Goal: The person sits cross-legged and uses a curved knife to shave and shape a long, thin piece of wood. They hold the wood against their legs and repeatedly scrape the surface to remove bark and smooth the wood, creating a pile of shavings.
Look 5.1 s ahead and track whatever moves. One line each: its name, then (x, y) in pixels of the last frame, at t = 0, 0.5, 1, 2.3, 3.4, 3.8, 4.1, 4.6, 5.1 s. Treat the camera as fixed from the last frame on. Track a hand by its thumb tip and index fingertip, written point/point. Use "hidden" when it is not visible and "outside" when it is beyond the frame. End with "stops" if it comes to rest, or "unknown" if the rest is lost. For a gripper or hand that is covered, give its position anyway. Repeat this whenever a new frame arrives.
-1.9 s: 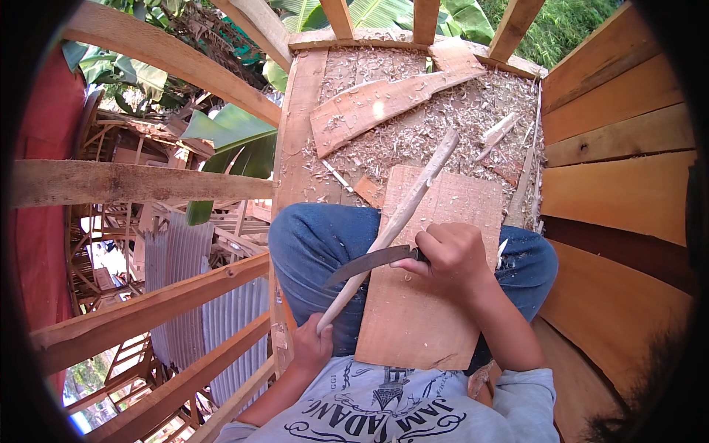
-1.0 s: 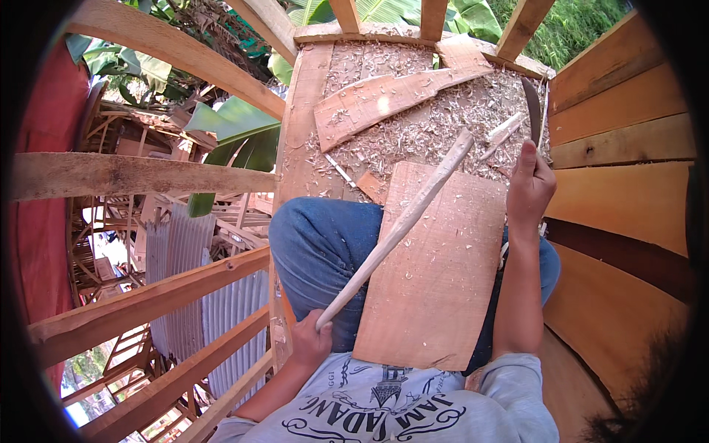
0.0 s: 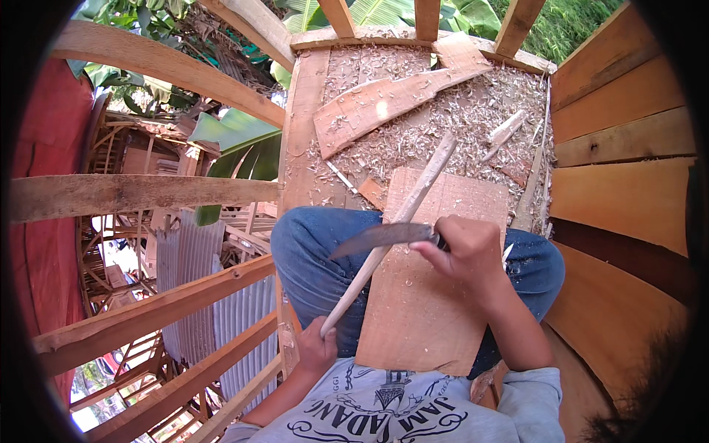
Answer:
long thin wooden stick: (395, 226) (381, 230) (389, 221) (382, 217) (394, 227) (399, 230) (397, 231) (399, 231) (404, 233)
curved knife: (403, 233) (414, 208) (404, 223) (438, 160) (535, 148) (530, 142) (476, 181) (437, 203) (481, 158)
right hand: (417, 241)/(457, 240) (423, 226)/(460, 226) (415, 233)/(454, 229) (439, 185)/(469, 196) (521, 190)/(512, 196) (519, 190)/(512, 208) (486, 227)/(490, 225) (447, 227)/(465, 226) (486, 177)/(509, 194)

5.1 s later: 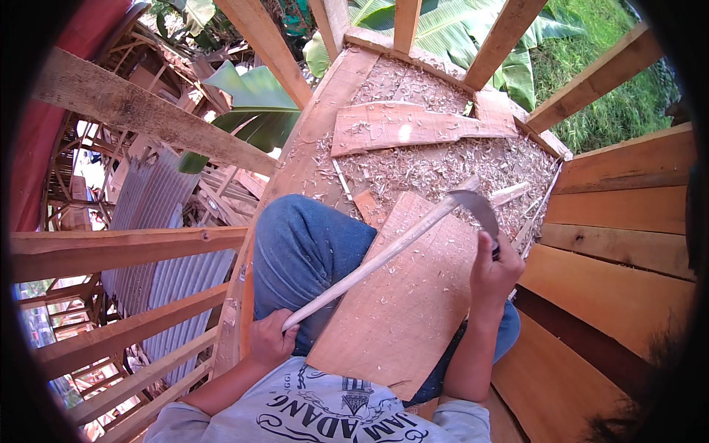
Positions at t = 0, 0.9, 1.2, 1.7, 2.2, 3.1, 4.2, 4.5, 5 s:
long thin wooden stick: (384, 255) (384, 255) (374, 244) (374, 229) (358, 223) (378, 243) (373, 251) (374, 264) (375, 265)
curved knife: (484, 214) (554, 207) (509, 199) (492, 210) (483, 235) (438, 228) (496, 278) (453, 285) (415, 266)
left hand: (299, 323)/(291, 319) (293, 321)/(288, 319) (289, 318)/(286, 316) (289, 315)/(285, 316) (280, 310)/(287, 317) (288, 316)/(285, 323) (281, 329)/(274, 321) (282, 334)/(273, 319) (280, 326)/(275, 317)
right hand: (484, 233)/(496, 254) (536, 220)/(528, 243) (504, 213)/(499, 225) (481, 229)/(486, 249) (466, 254)/(476, 273) (436, 244)/(463, 265) (487, 292)/(486, 318) (441, 296)/(458, 316) (406, 279)/(449, 292)

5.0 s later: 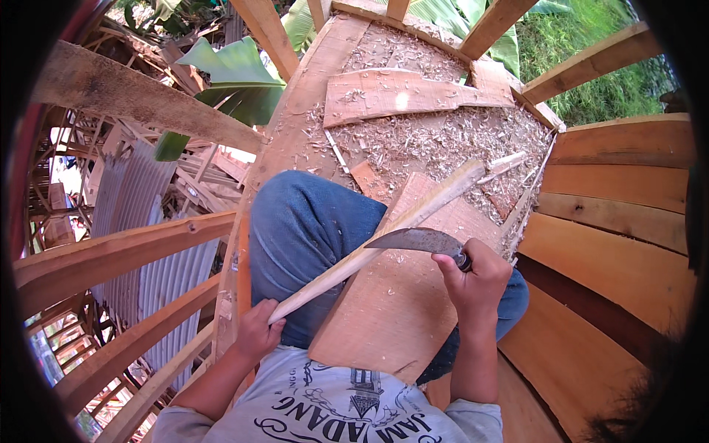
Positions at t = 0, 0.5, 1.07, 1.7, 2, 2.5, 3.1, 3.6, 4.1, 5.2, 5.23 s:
long thin wooden stick: (380, 241) (379, 233) (382, 230) (385, 232) (381, 223) (374, 228) (369, 223) (371, 224) (373, 221) (373, 226) (373, 227)
curved knife: (432, 240) (443, 214) (428, 218) (380, 250) (386, 233) (401, 224) (360, 253) (357, 257) (364, 244) (408, 231) (402, 235)
right hand: (425, 255)/(468, 266) (437, 230)/(482, 244) (412, 243)/(455, 254) (412, 229)/(446, 238) (405, 222)/(437, 234) (401, 231)/(431, 243) (387, 239)/(424, 240) (391, 231)/(423, 240) (414, 200)/(441, 213) (406, 254)/(425, 255) (403, 257)/(424, 257)

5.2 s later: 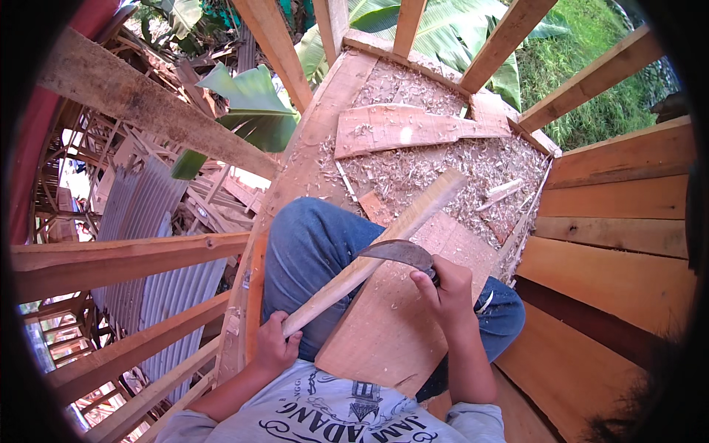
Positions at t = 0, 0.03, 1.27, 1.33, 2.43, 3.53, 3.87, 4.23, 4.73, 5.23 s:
long thin wooden stick: (378, 250) (378, 251) (374, 251) (375, 251) (390, 257) (372, 240) (372, 239) (387, 243) (375, 243) (396, 249)
curved knife: (409, 253) (404, 256) (420, 237) (440, 222) (502, 221) (413, 218) (457, 168) (478, 206) (453, 165) (536, 192)
left hand: (300, 330)/(287, 318) (301, 330)/(287, 317) (314, 333)/(292, 317) (313, 333)/(291, 317) (321, 334)/(300, 326) (319, 332)/(298, 326) (319, 329)/(298, 326) (322, 332)/(300, 327) stops
right hand: (407, 273)/(424, 274) (404, 276)/(423, 276) (421, 245)/(452, 255) (446, 228)/(470, 242) (487, 237)/(503, 257) (416, 221)/(462, 229) (452, 178)/(487, 200) (469, 221)/(495, 239) (453, 179)/(493, 194) (534, 206)/(541, 237)

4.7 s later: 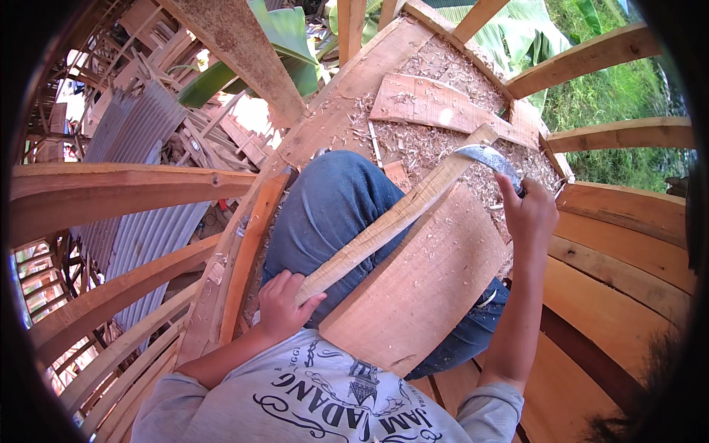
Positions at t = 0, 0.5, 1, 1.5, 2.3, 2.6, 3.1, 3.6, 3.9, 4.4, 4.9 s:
long thin wooden stick: (399, 216) (419, 227) (407, 224) (406, 223) (410, 220) (397, 214) (378, 219) (366, 190) (365, 186) (375, 194) (383, 199)
curved knife: (497, 162) (558, 211) (496, 173) (511, 163) (516, 190) (517, 212) (461, 227) (472, 244) (460, 239) (479, 223) (464, 234)
left hand: (325, 297)/(303, 288) (327, 300)/(303, 289) (325, 299)/(303, 289) (328, 297)/(306, 288) (321, 297)/(296, 284) (311, 291)/(291, 283) (289, 283)/(282, 276) (278, 277)/(272, 274) (277, 269)/(271, 272) (276, 267)/(270, 272) (278, 264)/(280, 271)
right hand: (496, 175)/(523, 201) (555, 224)/(550, 252) (485, 193)/(517, 219) (507, 173)/(536, 201) (511, 204)/(506, 226) (506, 228)/(488, 248) (454, 244)/(459, 263) (464, 262)/(463, 276) (459, 264)/(458, 273) (456, 264)/(474, 253) (454, 274)/(469, 263)

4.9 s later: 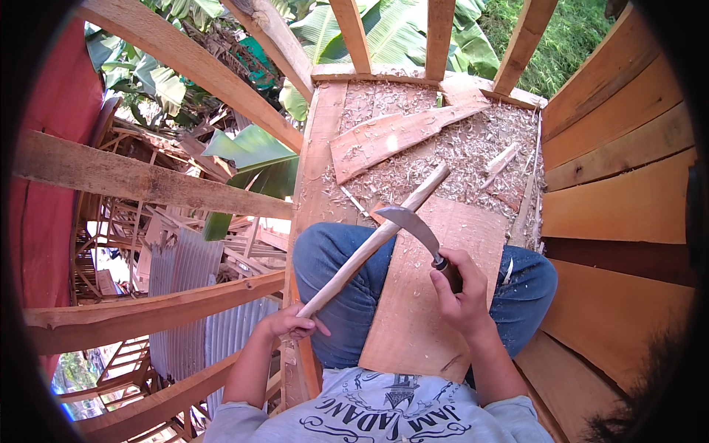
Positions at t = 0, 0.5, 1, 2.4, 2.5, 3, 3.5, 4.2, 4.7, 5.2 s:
long thin wooden stick: (376, 240) (398, 256) (405, 259) (411, 264) stops
curved knife: (423, 235) (454, 232) (444, 247) (450, 241) (500, 211) (447, 253) (469, 234) (445, 254) (460, 245) (442, 253)
right hand: (436, 271)/(442, 256) (450, 287)/(456, 267) (466, 290)/(468, 263) (473, 288)/(471, 262) (491, 272)/(492, 247) (473, 296)/(467, 272) (483, 281)/(477, 258) (466, 297)/(459, 276) (486, 282)/(472, 266) (468, 294)/(457, 276)

